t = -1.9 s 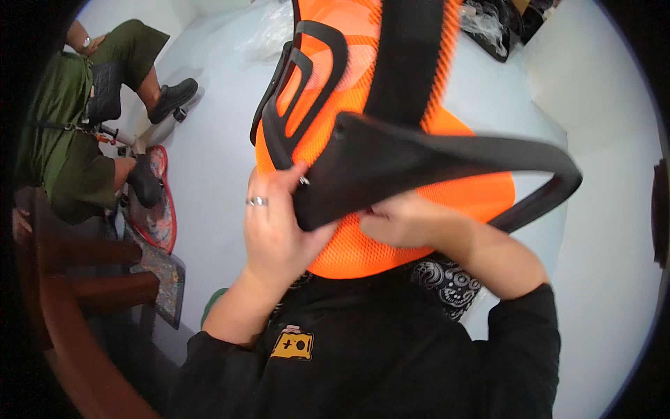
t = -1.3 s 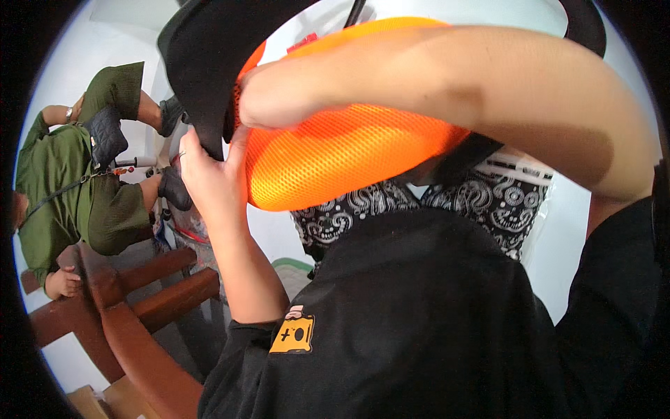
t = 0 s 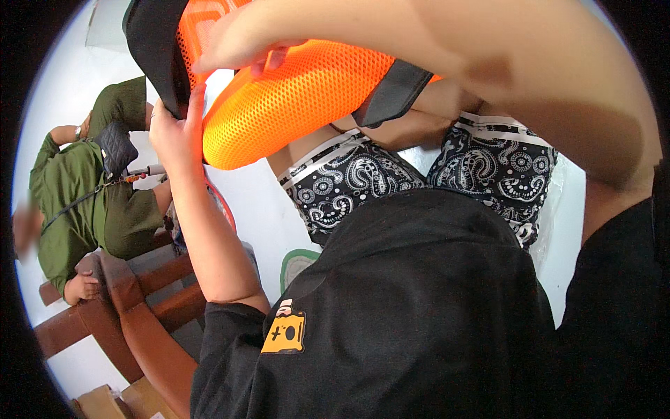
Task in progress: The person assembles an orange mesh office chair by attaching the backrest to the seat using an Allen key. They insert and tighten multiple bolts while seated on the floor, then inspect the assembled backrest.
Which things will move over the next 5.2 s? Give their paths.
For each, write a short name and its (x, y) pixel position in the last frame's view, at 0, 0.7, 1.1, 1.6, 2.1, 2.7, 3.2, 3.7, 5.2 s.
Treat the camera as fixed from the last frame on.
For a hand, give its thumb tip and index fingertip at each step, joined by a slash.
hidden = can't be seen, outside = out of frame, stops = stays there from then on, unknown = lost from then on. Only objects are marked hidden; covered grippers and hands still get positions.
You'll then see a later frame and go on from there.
orange mesh office chair: (288, 73) (291, 78) (297, 75) (292, 75) (329, 53) (333, 11) outside (339, 17) (364, 2)
silver bolt: hidden hidden hidden hidden hidden (308, 73) (311, 84) (311, 80) (393, 122)
left hand: (199, 86)/(182, 96) (208, 87)/(187, 96) (208, 91)/(188, 92) (206, 94)/(187, 95) (237, 108)/(208, 108) (343, 94)/(294, 75) (311, 99)/(305, 81) (306, 82)/(300, 82) (381, 158)/(440, 140)
right hand: (194, 63)/(226, 71) (186, 79)/(190, 80) (191, 80)/(189, 85) (192, 90)/(185, 92) (229, 89)/(243, 90) (352, 63)/(340, 55) (367, 76)/(360, 72) (399, 87)/(383, 69) (406, 131)/(398, 132)

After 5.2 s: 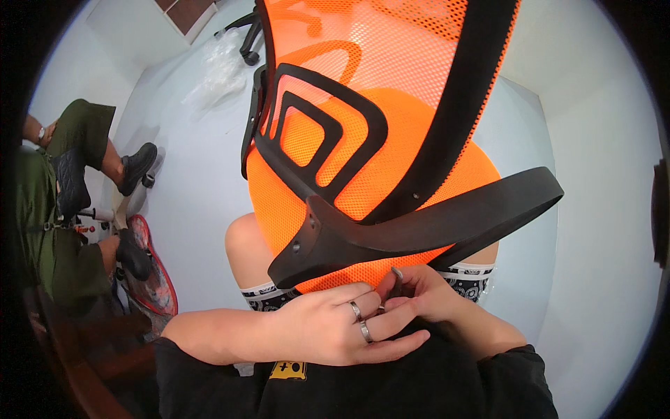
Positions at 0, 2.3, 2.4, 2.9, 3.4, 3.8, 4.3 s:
orange mesh office chair: (372, 168) (377, 151) (376, 150) (348, 100) (307, 85) (266, 86) (252, 106)
left hand: (368, 330)/(414, 331) (247, 209)/(279, 164) (253, 211)/(277, 157) (204, 85)/(254, 77) (169, 117)/(205, 88) (147, 148)/(203, 106) (150, 156)/(188, 124)
right hand: (385, 306)/(375, 300) (545, 160)/(524, 149) (549, 128)/(525, 125) outside outside outside outside/(298, 12)

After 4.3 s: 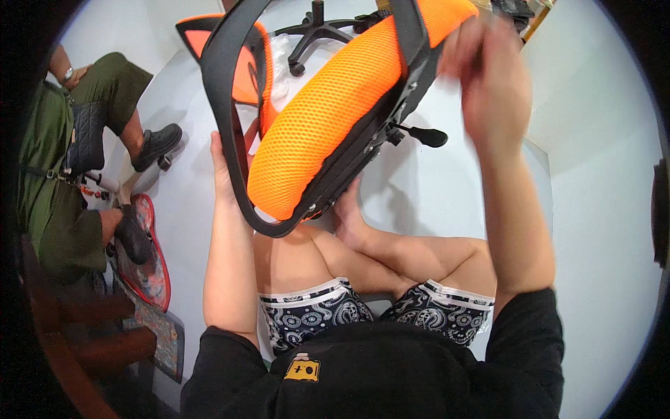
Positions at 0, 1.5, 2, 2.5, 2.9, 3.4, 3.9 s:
orange mesh office chair: (319, 115) (309, 118) (310, 119) (309, 120) stops
left hand: (208, 131)/(251, 112) (224, 154)/(247, 143) (228, 158)/(246, 152) stops
right hand: (446, 48)/(428, 56) (327, 208)/(322, 207) (333, 211)/(330, 210) (336, 211)/(335, 206) (318, 218)/(324, 200) (307, 216)/(325, 205) (301, 212)/(319, 205)

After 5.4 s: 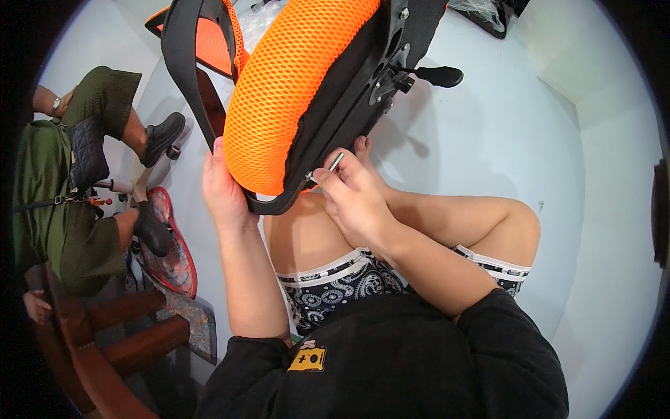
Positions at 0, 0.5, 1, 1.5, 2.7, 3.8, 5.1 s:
silver Allen key: (335, 162) (339, 165) (333, 174) (319, 191) (316, 185) (321, 184) hidden
left hand: (215, 142)/(234, 132) (219, 143)/(237, 132) (219, 143)/(236, 132) (217, 139)/(235, 128) (216, 154)/(233, 133) stops
right hand: (315, 171)/(322, 178) (316, 176)/(323, 180) (320, 183)/(320, 180) (308, 202)/(317, 194) (327, 192)/(332, 183) (304, 216)/(316, 205) (320, 185)/(318, 218)

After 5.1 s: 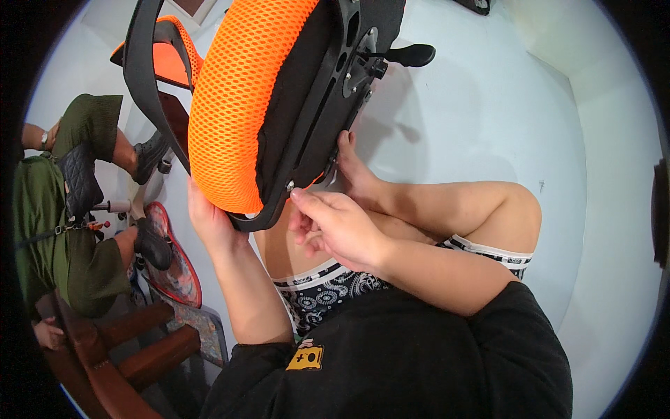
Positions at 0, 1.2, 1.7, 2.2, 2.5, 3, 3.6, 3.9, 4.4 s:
orange mesh office chair: (256, 89) (256, 54) (256, 54) (256, 54) (256, 54) (256, 54) (250, 87) stops
silver Allen key: hidden hidden hidden hidden (347, 272) (303, 196) stops
left hand: (195, 173)/(209, 151) (295, 207)/(297, 210) (295, 220)/(297, 220) (268, 276)/(265, 269) (330, 282)/(330, 275) (241, 277)/(242, 227) (193, 168)/(196, 146) (193, 167)/(195, 147) (193, 170)/(193, 152)
right hand: (296, 191)/(298, 224) (352, 197)/(349, 195) (351, 199)/(349, 196) (332, 231)/(323, 218) (338, 264)/(328, 271) (306, 203)/(306, 200) (308, 200)/(311, 195) (298, 210)/(306, 202) (303, 198)/(312, 193)

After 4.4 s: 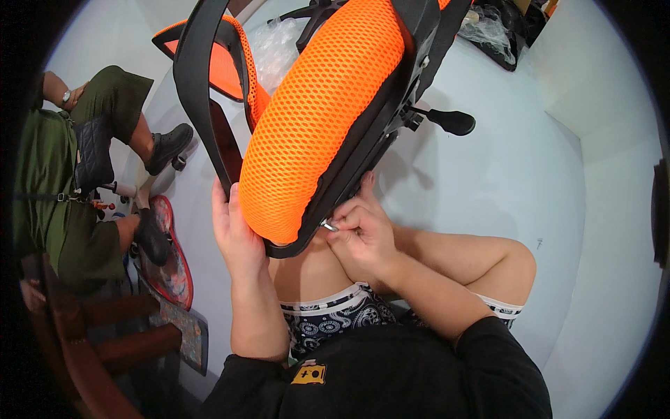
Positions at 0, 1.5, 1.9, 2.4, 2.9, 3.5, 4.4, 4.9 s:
orange mesh office chair: (316, 124) (325, 114) (324, 116) (326, 114) (325, 112) (319, 122) (311, 118) (311, 118)
silver Allen key: (331, 227) (333, 238) (337, 228) (340, 229) (336, 225) (355, 238) (383, 259) (362, 251)
left hand: (232, 184)/(231, 165) (239, 185)/(240, 161) (238, 187)/(235, 166) (238, 186)/(237, 164) (238, 188)/(239, 165) (231, 189)/(240, 164) (370, 260)/(371, 248) (343, 269)/(357, 268)
right hand: (331, 233)/(341, 231) (320, 267)/(321, 256) (330, 234)/(335, 228) (346, 241)/(345, 220) (340, 221)/(339, 221) (341, 249)/(344, 243) (377, 259)/(396, 200) (377, 242)/(368, 247)

